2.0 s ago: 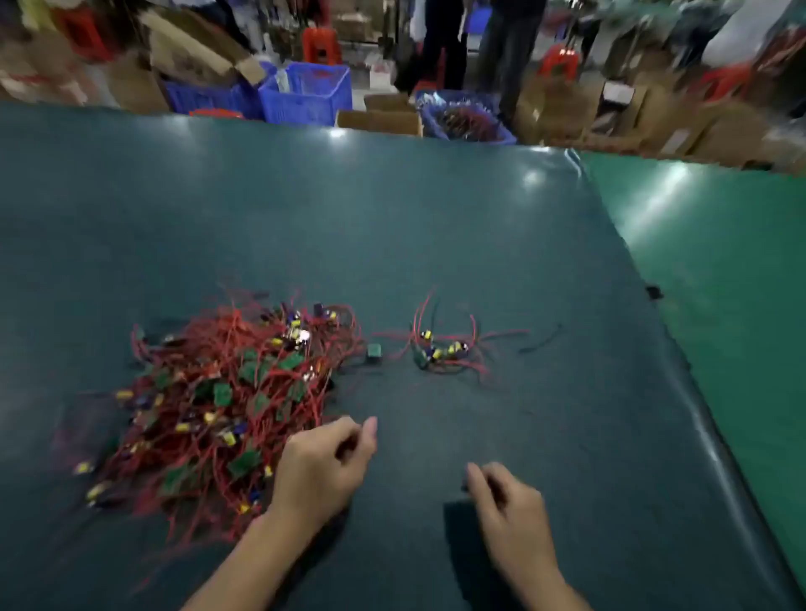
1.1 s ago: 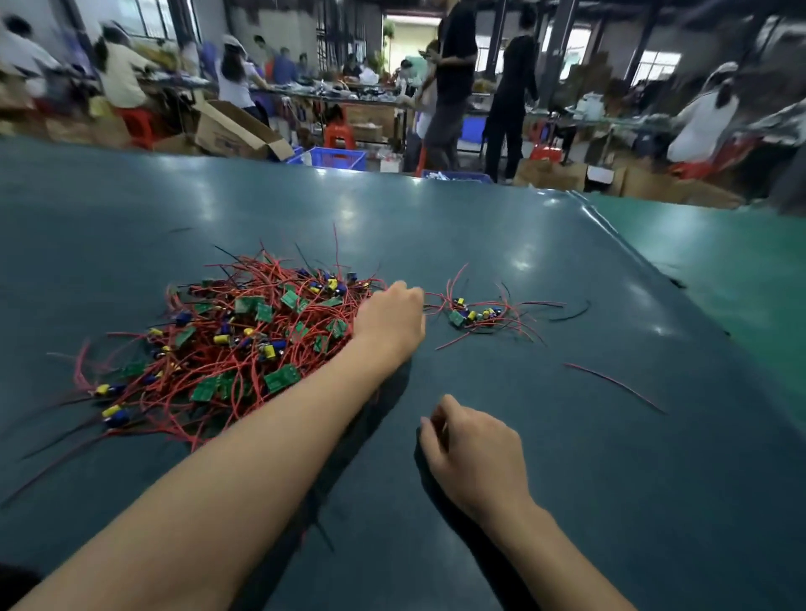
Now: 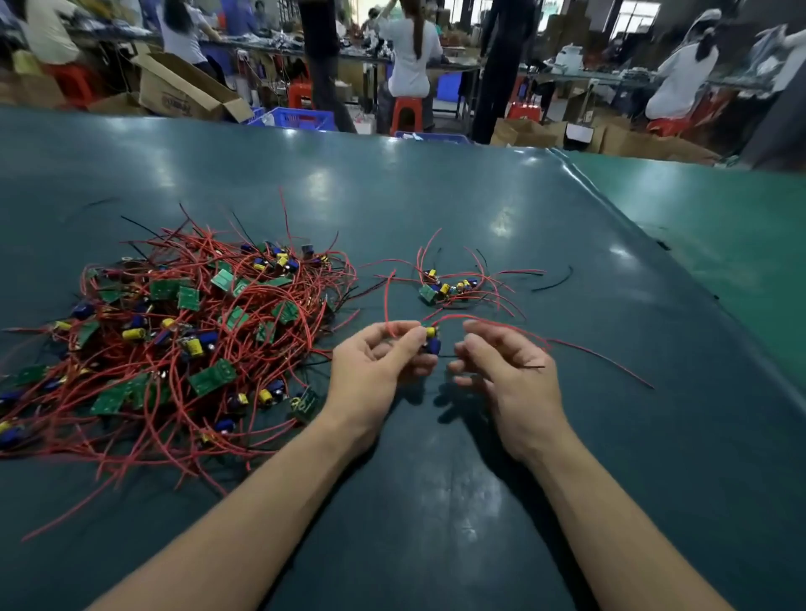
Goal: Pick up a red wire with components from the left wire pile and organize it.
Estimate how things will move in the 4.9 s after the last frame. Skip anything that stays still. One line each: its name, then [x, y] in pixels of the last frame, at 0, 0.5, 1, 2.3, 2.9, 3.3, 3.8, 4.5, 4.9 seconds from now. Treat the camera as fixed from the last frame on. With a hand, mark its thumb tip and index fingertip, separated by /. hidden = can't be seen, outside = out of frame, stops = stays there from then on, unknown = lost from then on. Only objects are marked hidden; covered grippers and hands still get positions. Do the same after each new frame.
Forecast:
small green circuit board with red wires: [431, 340] [410, 320] [461, 330] [447, 342] [440, 338] [441, 340] [437, 335] [433, 329] [439, 337]
left hand: [419, 329]/[415, 323] [407, 327]/[403, 311] [408, 350]/[440, 324] [446, 354]/[444, 335] [444, 350]/[437, 335] [443, 354]/[439, 337] [438, 346]/[430, 331] [438, 340]/[427, 318] [448, 340]/[444, 301]
right hand: [466, 338]/[464, 326] [453, 347]/[427, 359] [475, 333]/[474, 335] [496, 329]/[487, 351] [530, 317]/[515, 330] [550, 315]/[532, 339] [566, 314]/[536, 323] [448, 347]/[453, 303] [458, 339]/[448, 328]

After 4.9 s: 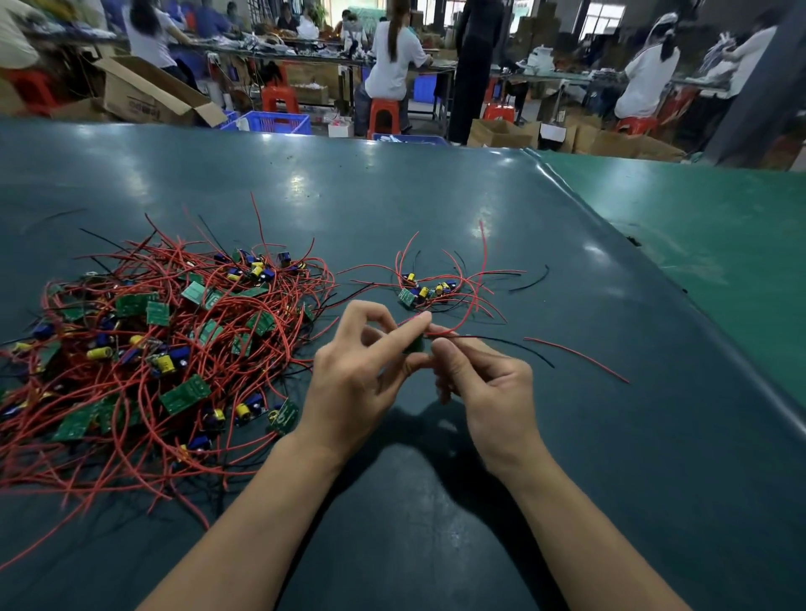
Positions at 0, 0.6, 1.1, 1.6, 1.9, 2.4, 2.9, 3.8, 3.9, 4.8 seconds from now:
small green circuit board with red wires: [417, 343] [424, 365] [419, 364] [421, 362] [427, 372] [432, 370] [429, 372] [424, 367] [426, 369] [582, 346]
left hand: [425, 346]/[420, 306] [442, 374]/[431, 353] [437, 371]/[424, 352] [438, 368]/[427, 344] [438, 376]/[435, 354] [445, 377]/[436, 355] [446, 379]/[436, 360] [440, 375]/[431, 355] [443, 380]/[432, 357] [352, 319]/[350, 318]
right hand: [435, 345]/[424, 334] [460, 335]/[466, 328] [462, 337]/[460, 331] [467, 335]/[460, 332] [442, 343]/[435, 360] [489, 326]/[481, 332] [530, 318]/[516, 318] [532, 327]/[526, 317] [531, 329]/[522, 318] [558, 320]/[532, 339]

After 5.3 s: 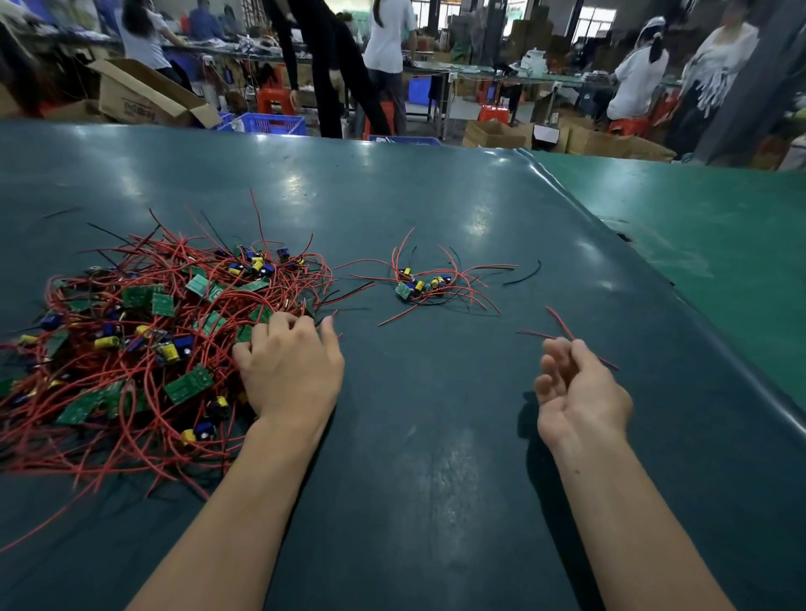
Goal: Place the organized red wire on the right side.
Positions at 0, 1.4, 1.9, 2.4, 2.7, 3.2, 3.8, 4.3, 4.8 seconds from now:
small green circuit board with red wires: [569, 353] [588, 382] stops
small green circuit board with red wires: hidden [483, 335] [485, 385] [477, 320] [451, 313] [409, 340] [395, 324] [408, 332] [423, 346]
left hand: [319, 322]/[301, 326] [385, 328]/[377, 310] [443, 374]/[446, 333] [295, 284]/[298, 285] [424, 347]/[394, 299] [427, 349]/[414, 325] [389, 319]/[394, 324] [397, 323]/[415, 329] [420, 337]/[438, 348]
right hand: [570, 342]/[558, 342] [498, 316]/[488, 317] [463, 339]/[461, 349] [494, 317]/[475, 306] [462, 331]/[456, 313] [430, 351]/[430, 341] [459, 330]/[447, 310] [429, 349]/[413, 341] [440, 337]/[417, 340]

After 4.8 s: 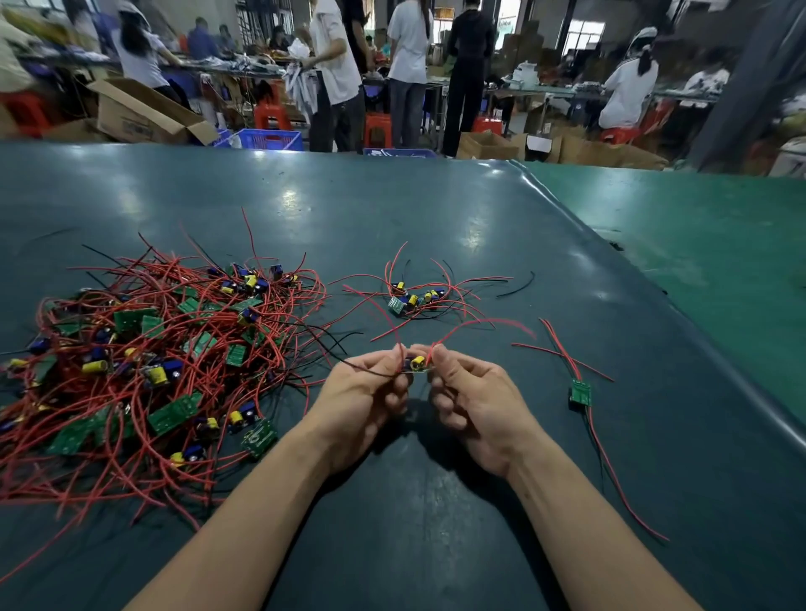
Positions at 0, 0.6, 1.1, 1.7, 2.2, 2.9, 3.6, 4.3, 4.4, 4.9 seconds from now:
small green circuit board with red wires: [414, 362] [420, 358] [420, 358] [411, 362] [421, 364] [422, 366] [418, 364] [408, 345] [404, 342] [377, 318]
left hand: [410, 352]/[429, 364] [425, 366]/[416, 353] [425, 371]/[418, 351] [418, 368]/[407, 355] [429, 373]/[417, 359] [431, 375]/[418, 359] [428, 376]/[416, 360] [415, 355]/[406, 341] [413, 351]/[403, 337] [376, 327]/[373, 315]
right hand: [430, 352]/[408, 356] [439, 344]/[429, 354] [428, 351]/[422, 357] [452, 346]/[455, 322] [492, 337]/[486, 321] [521, 342]/[512, 329] [453, 341]/[442, 348] [505, 332]/[486, 346] [503, 332]/[480, 340] [440, 355]/[427, 373]

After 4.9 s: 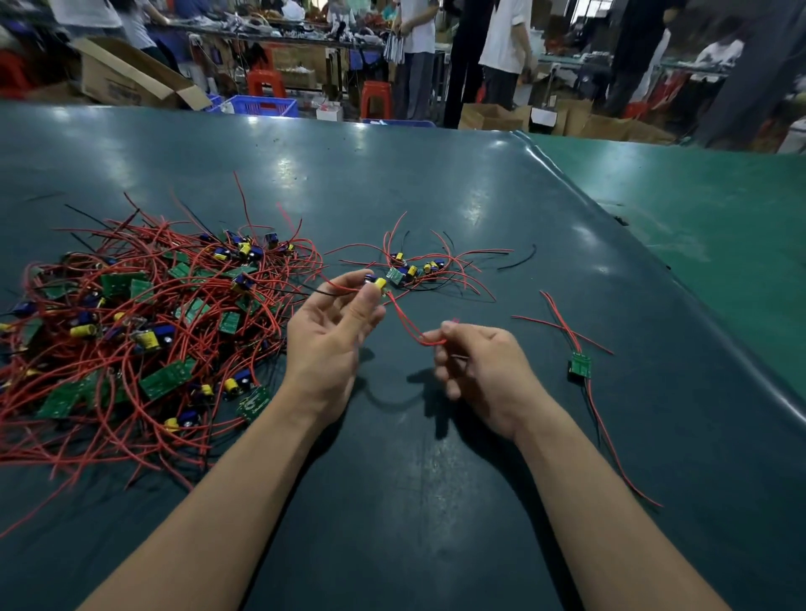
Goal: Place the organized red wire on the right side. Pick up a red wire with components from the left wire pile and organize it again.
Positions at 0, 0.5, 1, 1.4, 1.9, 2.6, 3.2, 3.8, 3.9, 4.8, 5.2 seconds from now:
small green circuit board with red wires: [375, 283] [424, 348] [419, 364] [419, 375] [415, 384] [412, 390] [409, 379] [539, 289] [560, 311] [578, 354] [578, 354]
left hand: [374, 292]/[371, 280] [426, 331]/[445, 339] [427, 351]/[445, 365] [434, 345]/[445, 377] [431, 350]/[445, 373] [438, 360]/[444, 384] [420, 339]/[435, 368] [305, 265]/[338, 272] [296, 269]/[328, 275] [295, 319]/[261, 291] [290, 291]/[261, 291]
right hand: [440, 323]/[426, 341] [427, 327]/[408, 325] [435, 315]/[421, 317] [436, 318]/[425, 311] [456, 302]/[438, 318] [505, 288]/[489, 306] [512, 294]/[492, 302] [510, 287]/[512, 292] [535, 301]/[537, 300] [525, 326]/[514, 317] [456, 340]/[442, 339]

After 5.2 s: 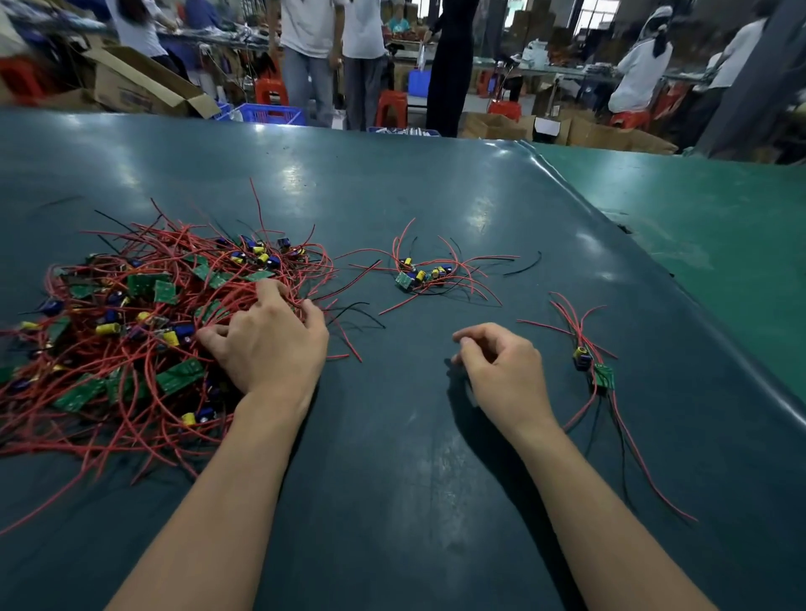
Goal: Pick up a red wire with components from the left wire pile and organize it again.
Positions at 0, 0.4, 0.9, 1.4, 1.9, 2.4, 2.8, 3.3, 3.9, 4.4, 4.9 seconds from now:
small green circuit board with red wires: [259, 277] [271, 272] [439, 314] [462, 309] [443, 316] [435, 321] [430, 325] [428, 325] [432, 329] [433, 332] [436, 336]
left hand: [306, 294]/[278, 294] [282, 278]/[244, 267] [419, 337]/[427, 267] [459, 355]/[444, 354] [444, 333]/[433, 311] [432, 330]/[432, 314] [434, 334]/[435, 322] [431, 332]/[432, 322] [436, 337]/[436, 326] [437, 340]/[437, 329] [441, 343]/[439, 334]
right hand: [466, 344]/[453, 342] [463, 342]/[449, 341] [430, 329]/[430, 311] [464, 309]/[469, 304] [466, 306]/[448, 299] [452, 311]/[441, 316] [500, 308]/[505, 294] [524, 301]/[541, 301] [527, 308]/[527, 296] [498, 302]/[495, 302] [527, 302]/[516, 296]

